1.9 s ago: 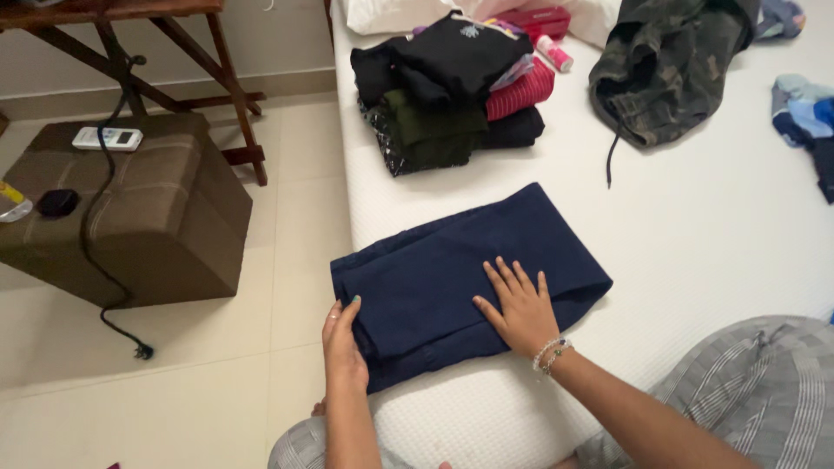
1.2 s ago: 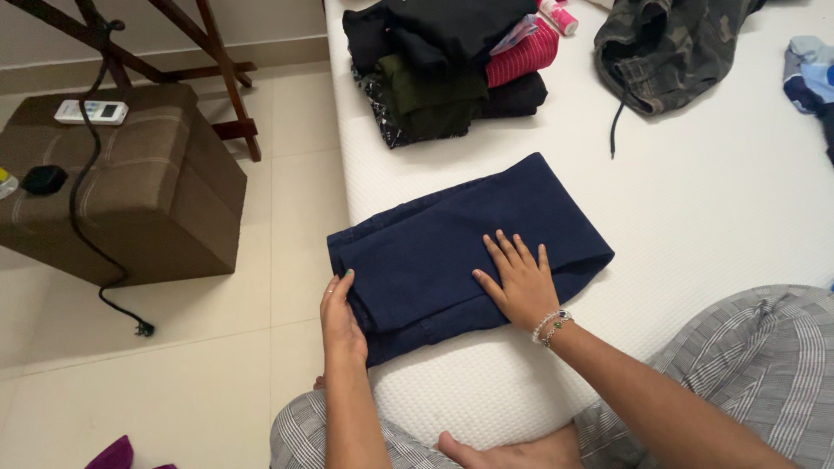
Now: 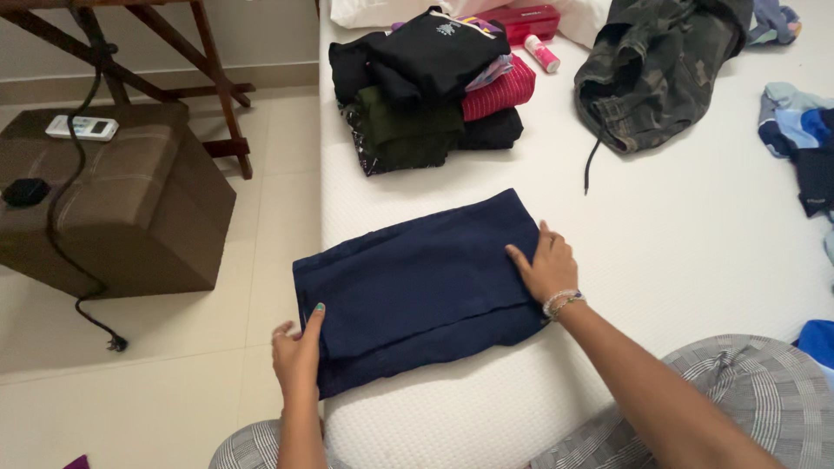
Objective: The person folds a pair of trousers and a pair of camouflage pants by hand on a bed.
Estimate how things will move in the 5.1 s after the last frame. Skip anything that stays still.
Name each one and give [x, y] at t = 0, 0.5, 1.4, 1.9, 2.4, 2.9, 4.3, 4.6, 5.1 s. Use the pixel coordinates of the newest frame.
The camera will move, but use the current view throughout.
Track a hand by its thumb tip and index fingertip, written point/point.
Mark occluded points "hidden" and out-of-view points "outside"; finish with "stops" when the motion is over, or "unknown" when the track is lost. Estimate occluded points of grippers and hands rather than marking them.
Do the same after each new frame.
navy blue trousers: [425, 290] [435, 294] [455, 320] [458, 318] [452, 318] [451, 315] [428, 324] stops
left hand: [323, 310]/[288, 322] [331, 310]/[325, 323] [475, 286]/[453, 261] [482, 295]/[459, 259] [484, 294]/[459, 260] [538, 282]/[500, 250] [420, 273]/[454, 255] stops
right hand: [506, 250]/[540, 222] [541, 244]/[552, 256] [507, 279]/[513, 241] [509, 282]/[516, 241] [510, 282]/[517, 239] [557, 273]/[583, 262] [483, 290]/[480, 253] [475, 299]/[474, 257] [473, 299]/[471, 259]

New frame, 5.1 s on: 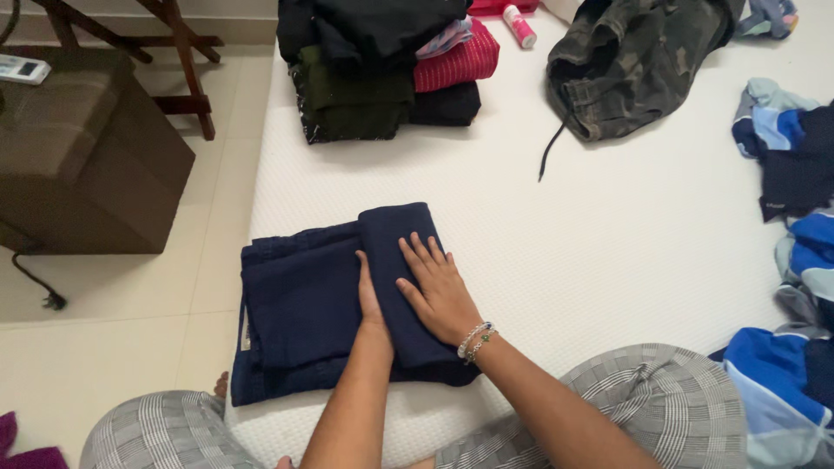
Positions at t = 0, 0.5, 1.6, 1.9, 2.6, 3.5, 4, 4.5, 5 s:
navy blue trousers: [354, 307] [354, 304] [345, 305] [361, 304] [346, 304] [354, 302] [402, 316] [356, 328] [350, 326]
left hand: [359, 252]/[396, 234] [362, 250]/[401, 234] [441, 262]/[399, 236] [417, 264]/[366, 247] [432, 265]/[389, 229] [425, 258]/[380, 236] [434, 263]/[409, 244] [331, 309]/[370, 284] [297, 297]/[350, 266]
right hand: [399, 283]/[403, 241] [400, 284]/[403, 241] [403, 292]/[406, 247] [429, 275]/[450, 240] [400, 297]/[405, 251] [430, 294]/[448, 260] [458, 299]/[490, 252] [333, 360]/[341, 297] [331, 318]/[349, 251]

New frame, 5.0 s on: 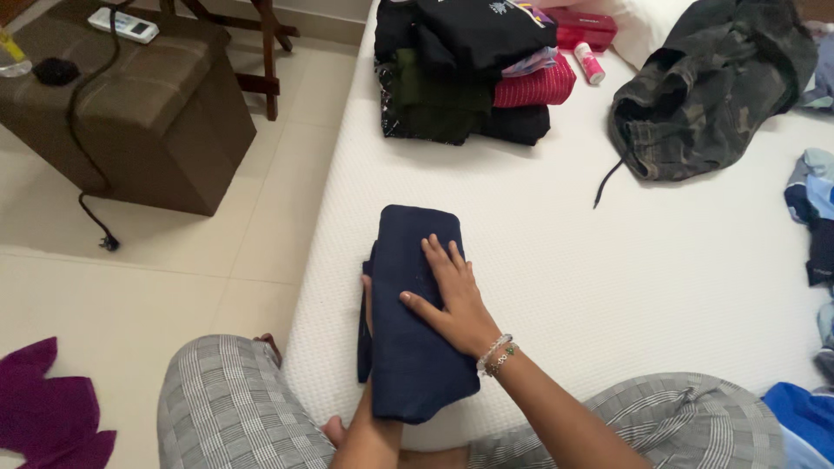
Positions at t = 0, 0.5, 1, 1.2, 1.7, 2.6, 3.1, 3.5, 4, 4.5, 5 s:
navy blue trousers: [418, 310] [420, 314] [416, 307] [416, 305] [422, 312] [423, 319] [422, 315] [425, 316] [428, 320] [612, 233] [658, 143]
left hand: [375, 276]/[426, 255] [394, 267]/[363, 247] [425, 309]/[391, 275] [433, 309]/[391, 269] [464, 286]/[442, 243] [476, 291]/[459, 252] [441, 301]/[431, 260] [431, 301]/[407, 262] [414, 286]/[388, 258] [472, 251]/[475, 216] [473, 238]/[504, 205]
right hand: [403, 300]/[425, 242] [422, 284]/[421, 244] [403, 304]/[383, 271] [413, 263]/[401, 232] [489, 372]/[482, 337] [482, 410]/[487, 412] [434, 299]/[444, 268] [452, 298]/[461, 302] [441, 310]/[432, 310] [622, 234]/[612, 228] [645, 140]/[685, 131]

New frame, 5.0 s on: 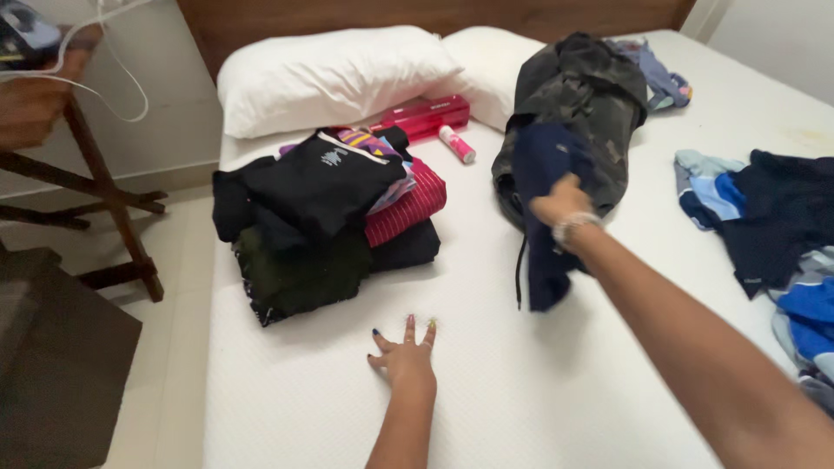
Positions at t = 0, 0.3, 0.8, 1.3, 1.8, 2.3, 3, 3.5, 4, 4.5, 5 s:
navy blue trousers: [553, 212] [482, 225] stops
camouflage pants: [580, 111] [580, 111] [580, 111] [580, 111] [582, 130] [656, 238] [626, 446] outside outside outside outside
left hand: [410, 378]/[430, 321] [404, 376]/[432, 319] [402, 370]/[431, 322] [405, 385]/[431, 318] [403, 397]/[424, 322] [415, 403]/[421, 359] outside outside outside/[374, 447] outside [366, 402]/[309, 363]
right hand: [539, 208]/[573, 184] [449, 253]/[448, 226] [480, 256]/[503, 238] [560, 226]/[562, 246] [644, 232]/[627, 235] [690, 349]/[669, 358] outside [533, 414]/[533, 429] [570, 333]/[571, 323] [786, 316]/outside [541, 372]/[549, 366]

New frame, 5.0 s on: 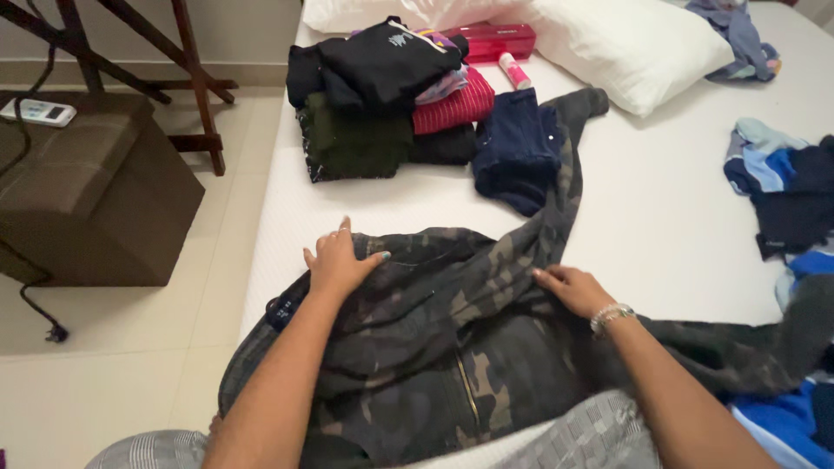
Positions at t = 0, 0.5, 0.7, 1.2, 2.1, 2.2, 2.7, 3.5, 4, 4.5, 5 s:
camouflage pants: [456, 332] [425, 297] [424, 299] [431, 296] [442, 304] [444, 306] [441, 305] [446, 303] [459, 291] [454, 288] [484, 281]
left hand: [384, 256]/[344, 216] [277, 202]/[265, 190] [265, 198]/[260, 189] [464, 264]/[453, 239] [466, 333]/[480, 305] [469, 339]/[480, 309] [507, 252]/[500, 236] [509, 270]/[492, 229] [508, 269]/[492, 229] [513, 270]/[497, 229] [583, 277]/[579, 249]
right hand: [536, 276]/[545, 279] [542, 299]/[546, 302] [536, 249]/[535, 254] [502, 241]/[510, 245] [552, 219]/[547, 230] [560, 237]/[586, 239] [594, 215]/[592, 224] [590, 197]/[584, 205] [744, 208]/[693, 197] [794, 254]/[760, 244] [663, 204]/[691, 218]

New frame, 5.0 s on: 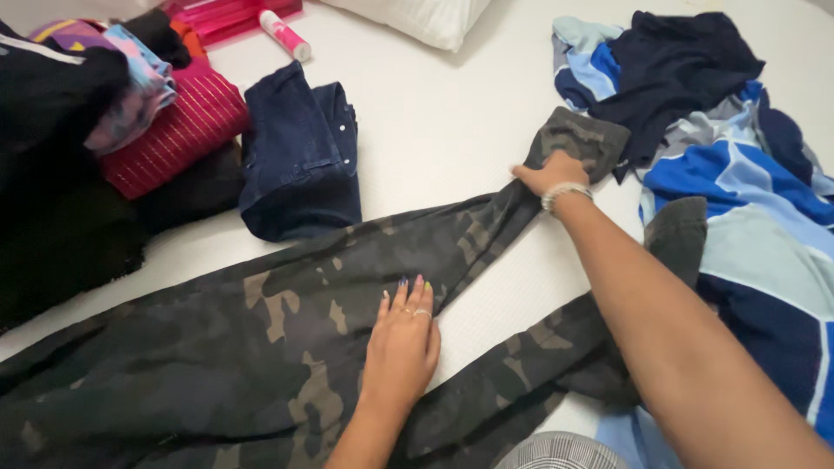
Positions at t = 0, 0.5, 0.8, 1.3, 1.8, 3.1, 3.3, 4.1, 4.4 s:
camouflage pants: [319, 371] [337, 361] [341, 365] [335, 377] [334, 414] outside outside outside outside
left hand: [438, 322]/[424, 283] [481, 344]/[486, 305] [438, 330]/[435, 296] [36, 356]/[28, 321] outside outside outside outside outside
right hand: [518, 163]/[551, 168] [643, 121]/[607, 121] [654, 176]/[645, 174] [537, 175]/[550, 151] [444, 191]/[449, 187] outside outside outside outside

